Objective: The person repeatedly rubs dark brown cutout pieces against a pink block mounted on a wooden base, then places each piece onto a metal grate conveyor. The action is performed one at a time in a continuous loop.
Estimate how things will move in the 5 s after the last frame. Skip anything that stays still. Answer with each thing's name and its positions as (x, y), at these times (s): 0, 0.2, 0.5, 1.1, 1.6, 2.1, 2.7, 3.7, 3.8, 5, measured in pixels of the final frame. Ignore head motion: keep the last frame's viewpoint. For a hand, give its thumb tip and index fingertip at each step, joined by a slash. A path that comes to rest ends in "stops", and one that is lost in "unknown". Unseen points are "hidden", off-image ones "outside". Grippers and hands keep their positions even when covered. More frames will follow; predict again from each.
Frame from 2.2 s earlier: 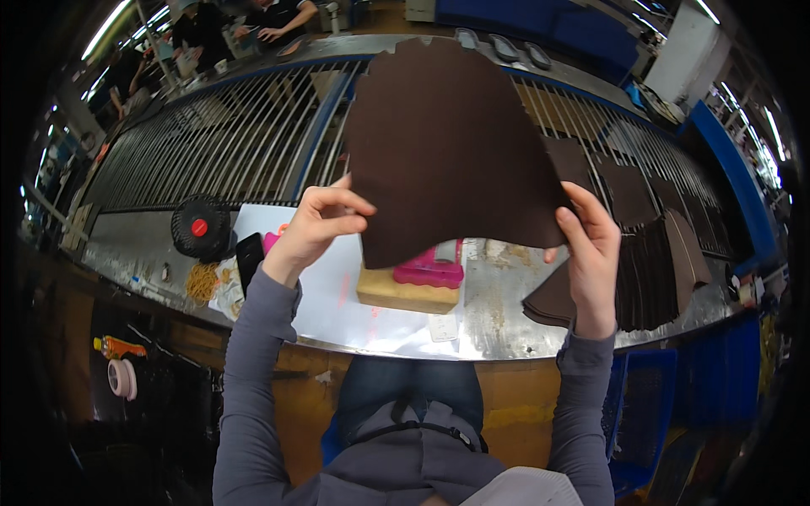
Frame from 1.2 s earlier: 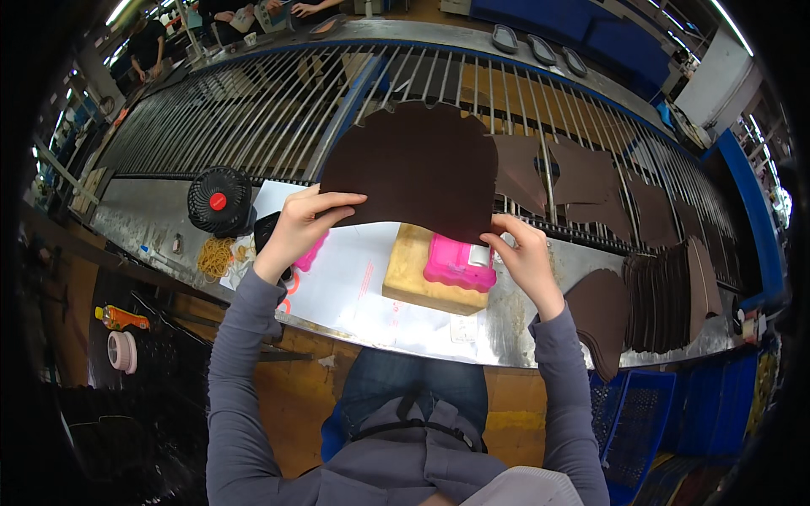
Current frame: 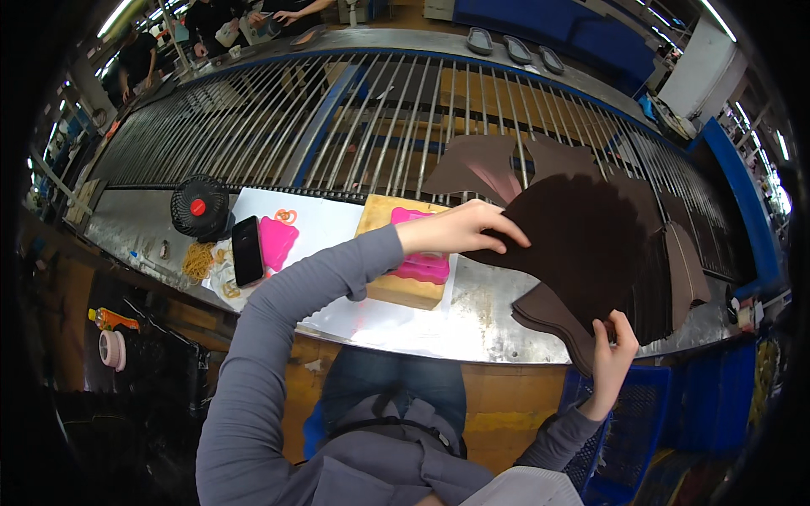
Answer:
dark brown cutout piece: (576, 247) (597, 236) (593, 202) (489, 122) (489, 145) (506, 144) stops
dark brown cutout piece: (552, 315) (552, 315) (552, 315) (552, 315) (552, 315) (552, 315) (552, 315) (604, 313) (605, 309) (359, 160)
left hand: (504, 250)/(528, 242) (540, 233)/(575, 220) (556, 178)/(582, 175) (329, 144)/(340, 129) (279, 230)/(282, 217) (272, 230)/(269, 211) (312, 234)/(315, 213) (308, 265)/(311, 241) (305, 269)/(308, 246) (296, 215)/(306, 203)
right hand: (599, 324)/(607, 317) (626, 315)/(646, 283) (653, 215)/(671, 181) (504, 144)/(508, 135) (505, 157)/(507, 164) (592, 330)/(609, 322) (578, 344)/(589, 346) (580, 345)/(595, 342) (584, 345)/(596, 339) (439, 225)/(423, 204)

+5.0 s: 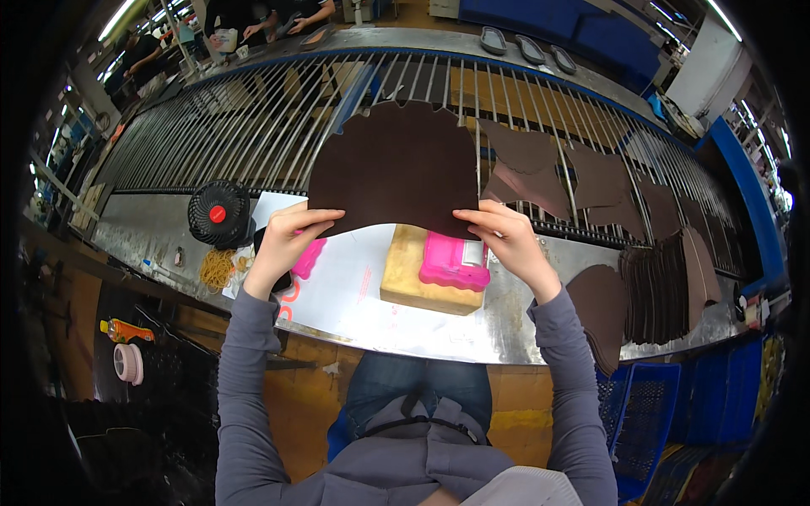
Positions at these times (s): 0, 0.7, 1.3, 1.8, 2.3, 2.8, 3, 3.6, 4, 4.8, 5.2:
dark brown cutout piece: (399, 168) (454, 195) (584, 244) (616, 213) (524, 137) (533, 159) stops
dark brown cutout piece: (597, 306) (597, 306) (597, 306) (597, 306) (597, 306) (597, 306) (597, 306) (610, 300) (648, 208) (404, 159) (413, 164)
left hand: (328, 224)/(338, 211) (380, 233)/(395, 221) (481, 245)/(505, 241) (528, 192)/(545, 197) (326, 183)/(328, 167) (306, 248)/(305, 236) (312, 260)/(313, 247) (355, 265)/(358, 248) (447, 250)/(459, 232) (338, 222)/(356, 203) (350, 226)/(370, 209)
right hand: (474, 232)/(460, 212) (515, 252)/(504, 236) (585, 293)/(584, 282) (631, 242)/(638, 220) (540, 171)/(544, 162) (543, 180)/(547, 184) (590, 255)/(596, 242) (612, 345)/(624, 338) (665, 287)/(668, 265) (470, 232)/(456, 219) (482, 236)/(468, 225)

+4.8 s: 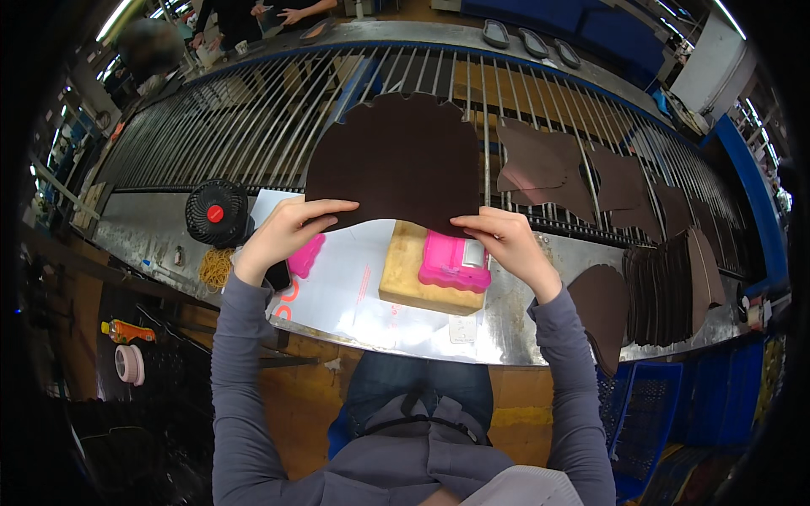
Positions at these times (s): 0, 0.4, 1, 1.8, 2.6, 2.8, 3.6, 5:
dark brown cutout piece: (399, 162) (409, 169) (530, 228) (566, 135) (475, 139) (473, 148) (487, 148) (487, 148)
dark brown cutout piece: (599, 305) (599, 305) (599, 305) (599, 305) (599, 305) (599, 305) (592, 308) (429, 151)
left hand: (335, 222)/(354, 203) (347, 227)/(368, 209) (435, 244)/(467, 237) (501, 168)/(517, 144) (441, 151)/(443, 137) (443, 155)/(445, 141) (396, 173)/(401, 161) (357, 220)/(365, 196)
right hand: (471, 232)/(456, 219) (483, 237)/(469, 225) (537, 275)/(533, 266) (659, 176)/(645, 163) (615, 327)/(620, 314) (604, 361)/(620, 350) (597, 355)/(617, 352) (556, 214)/(549, 168)

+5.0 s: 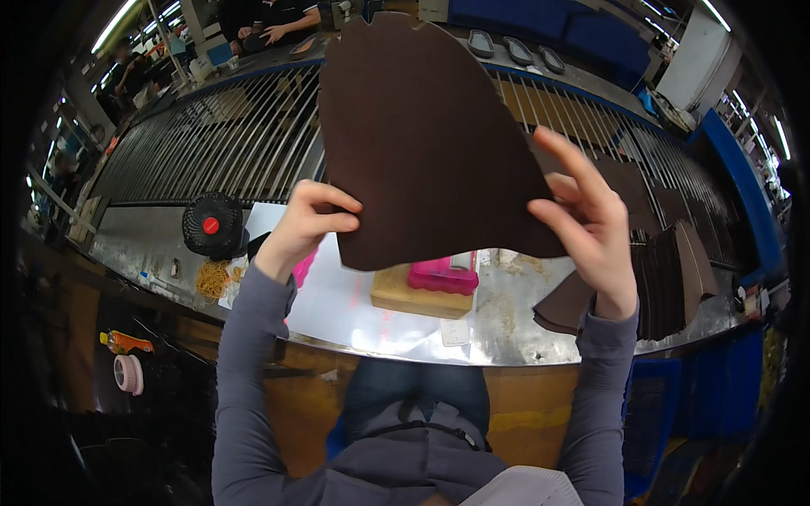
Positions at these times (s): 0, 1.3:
dark brown cutout piece: (418, 158) (476, 216)
left hand: (351, 226)/(359, 203) (399, 242)/(420, 229)
right hand: (538, 211)/(529, 167) (517, 269)/(508, 256)

